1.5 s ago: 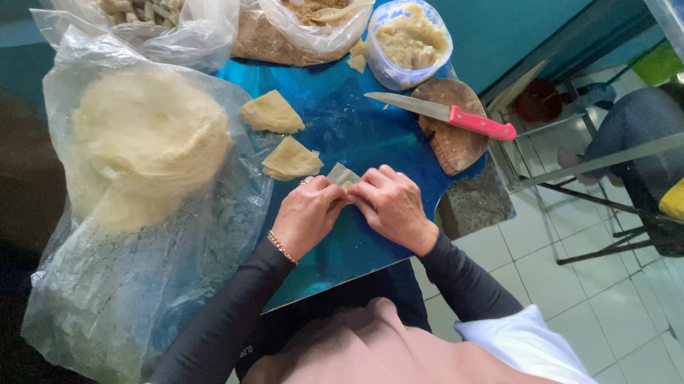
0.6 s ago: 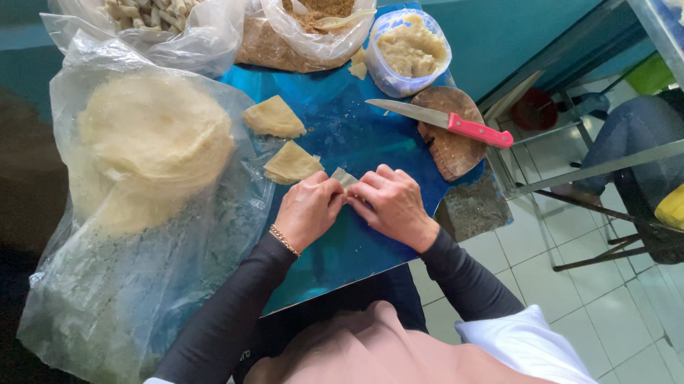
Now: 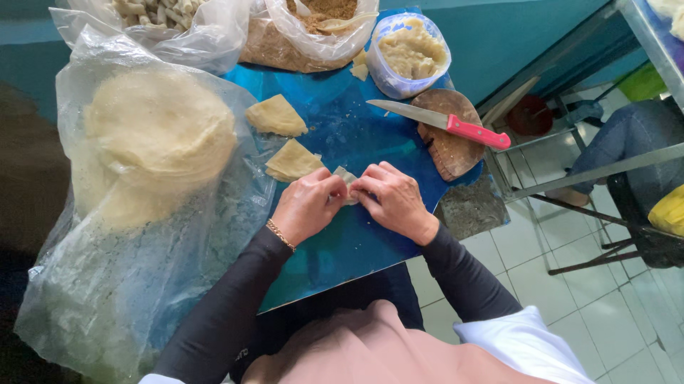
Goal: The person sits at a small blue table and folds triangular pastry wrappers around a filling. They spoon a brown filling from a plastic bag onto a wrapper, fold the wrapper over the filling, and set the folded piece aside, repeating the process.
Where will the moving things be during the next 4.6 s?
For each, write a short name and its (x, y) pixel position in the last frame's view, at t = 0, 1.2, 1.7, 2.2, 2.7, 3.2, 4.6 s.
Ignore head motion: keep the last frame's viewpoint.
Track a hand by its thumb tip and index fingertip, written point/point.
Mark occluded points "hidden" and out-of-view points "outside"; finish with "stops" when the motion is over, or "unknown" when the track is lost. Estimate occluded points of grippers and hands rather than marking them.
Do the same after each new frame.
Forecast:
small rolled pastry wrapper: (346, 183) (344, 179) (355, 142) hidden hidden hidden hidden
small translucent plastic spoon: (338, 25) (338, 25) (338, 25) (338, 25) (338, 25) (342, 18) (349, 185)
left hand: (341, 198)/(339, 196) (340, 202)/(335, 173) (343, 205)/(335, 186) (346, 205)/(336, 194) (338, 195)/(334, 189) (338, 189)/(331, 186) (321, 180)/(324, 170)
right hand: (355, 194)/(358, 192) (353, 185)/(351, 171) (360, 143)/(358, 136) outside (412, 61)/(407, 55) (356, 1)/(357, 0) (364, 184)/(362, 178)

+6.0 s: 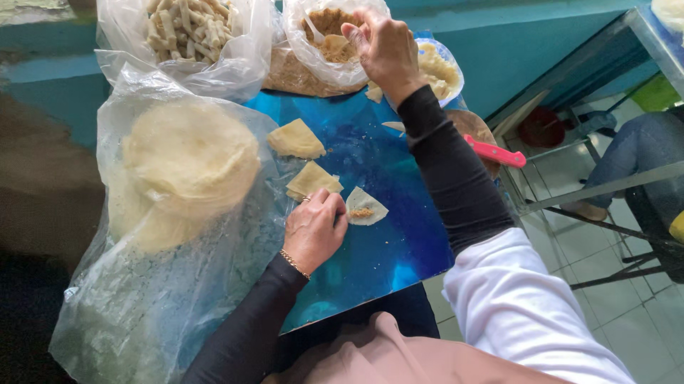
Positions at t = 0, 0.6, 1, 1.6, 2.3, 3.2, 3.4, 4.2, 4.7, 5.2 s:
thin triangular pastry wrapper: (364, 208) (360, 207) (358, 206) (356, 201) (354, 199) (356, 193) (350, 191) hidden hidden hidden
wedge-shaped pastry wrapper: hidden hidden hidden hidden hidden hidden hidden hidden (320, 175) (334, 147)
small translucent plastic spoon: (354, 37) (343, 49) stops
left hand: (344, 215)/(338, 212) (353, 221)/(352, 206) (351, 221)/(350, 218) (349, 205)/(346, 204) (348, 204)/(346, 203) (351, 198)/(348, 196) (345, 187)/(348, 180) (310, 184)/(309, 186) (314, 169)/(309, 170) (309, 183)/(311, 184)
right hand: (353, 24)/(358, 16) (374, 213)/(378, 208) (370, 227)/(367, 210) (359, 207)/(361, 200) (359, 207)/(363, 200) (367, 204)/(362, 190) (359, 213)/(357, 186) (270, 2)/outside (321, 177)/(321, 164) (337, 136)/(333, 141)

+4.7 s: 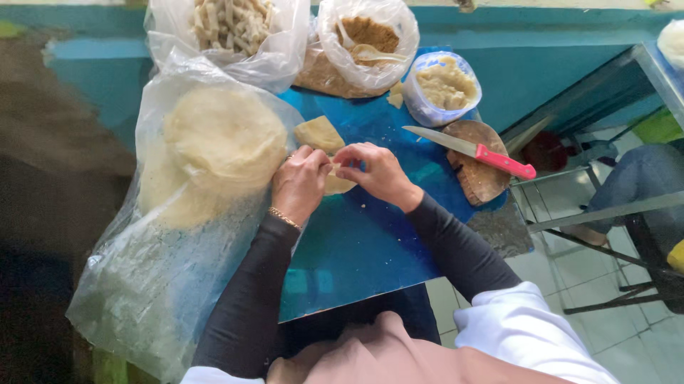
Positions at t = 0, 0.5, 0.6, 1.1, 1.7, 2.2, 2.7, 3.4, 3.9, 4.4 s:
wedge-shaped pastry wrapper: (336, 171) (351, 148) (359, 147) (348, 169) (372, 157) (371, 197) (375, 195) (380, 194) stops
torn pastry wrapper: hidden hidden hidden hidden (343, 164) (333, 158) (381, 194) (369, 216) (373, 214) (375, 218)
left hand: (330, 165)/(325, 165) (324, 178)/(325, 179) (333, 172)/(331, 173) (339, 161)/(337, 164) (328, 158)/(327, 160) (322, 154)/(318, 155) (373, 201)/(375, 190) (360, 210)/(357, 193) (360, 212)/(363, 204) (360, 218)/(359, 215)
right hand: (336, 174)/(337, 161) (354, 137)/(349, 141) (361, 142)/(357, 142) (349, 168)/(345, 163) (390, 151)/(386, 149) (392, 221)/(375, 203) (400, 193)/(391, 189) (385, 217)/(384, 206) (388, 212)/(385, 207) (395, 214)/(395, 206)

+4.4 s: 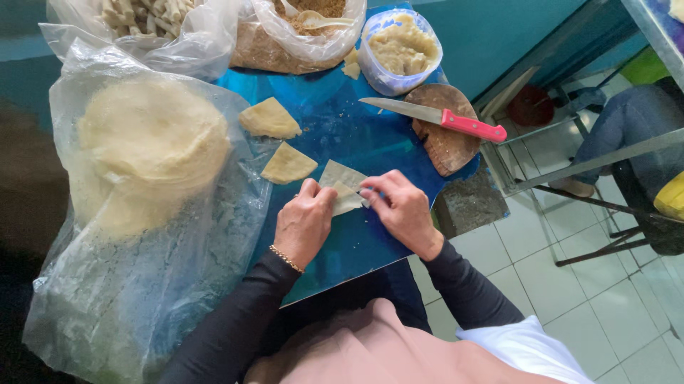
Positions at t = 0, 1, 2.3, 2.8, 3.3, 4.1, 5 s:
right hand: (366, 193)/(365, 185) (400, 161)/(395, 151) (397, 85)/(397, 71) (368, 168)/(332, 160) (370, 187)/(340, 184) (396, 90)/(409, 83) (366, 152)/(342, 154)

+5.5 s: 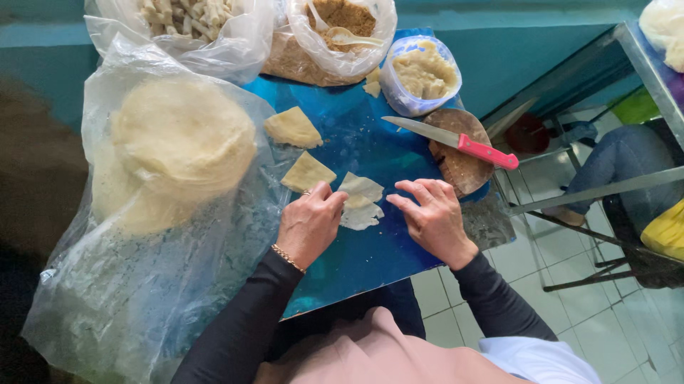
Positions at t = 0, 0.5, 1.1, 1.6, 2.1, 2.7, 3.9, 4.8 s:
wedge-shaped pastry wrapper: (361, 189) (360, 188) (353, 175) stops
torn pastry wrapper: (360, 214) (361, 215) (358, 202) (356, 201) (359, 201) (355, 203) (351, 202) (350, 208)
small translucent plastic spoon: (346, 37) (346, 37) (346, 37) (346, 37) (354, 18) (350, 43) (361, 184) (357, 200)
left hand: (340, 206)/(343, 201) (341, 213)/(339, 208) (333, 208)/(337, 195) (334, 200)/(335, 192) (338, 200)/(336, 196) (332, 211)/(325, 212) (326, 193)/(323, 190) (331, 208)/(325, 202)
right hand: (406, 208)/(390, 196) (378, 182)/(357, 175) (366, 161)/(345, 154) (406, 110)/(401, 100) (366, 1)/(366, 8) (356, 29)/(362, 32) (378, 176)/(373, 174) (377, 199)/(372, 189)

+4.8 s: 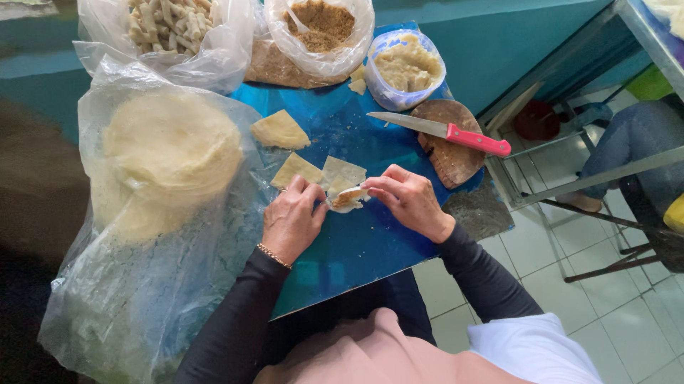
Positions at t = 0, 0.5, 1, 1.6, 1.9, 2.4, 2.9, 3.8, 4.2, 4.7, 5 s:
small translucent plastic spoon: (349, 196) (362, 168) (346, 17) (337, 37) stops
left hand: (327, 206)/(320, 200) (342, 200)/(337, 197) (329, 204)/(322, 202) (328, 210)/(321, 199) (330, 203)/(325, 201) (335, 210)/(335, 200) (340, 203)/(340, 198) (338, 211)/(334, 209) (341, 211)/(338, 209) (336, 205)/(332, 197) (342, 210)/(339, 207)
right hand: (371, 194)/(365, 184) (379, 164)/(373, 159) (342, 11)/(345, 1) (360, 200)/(364, 198) (362, 202)/(363, 196) (356, 206)/(354, 198) (347, 196)/(350, 190) (350, 209)/(350, 204) (347, 210)/(350, 204) (347, 212)/(349, 206) (349, 205)/(351, 198)

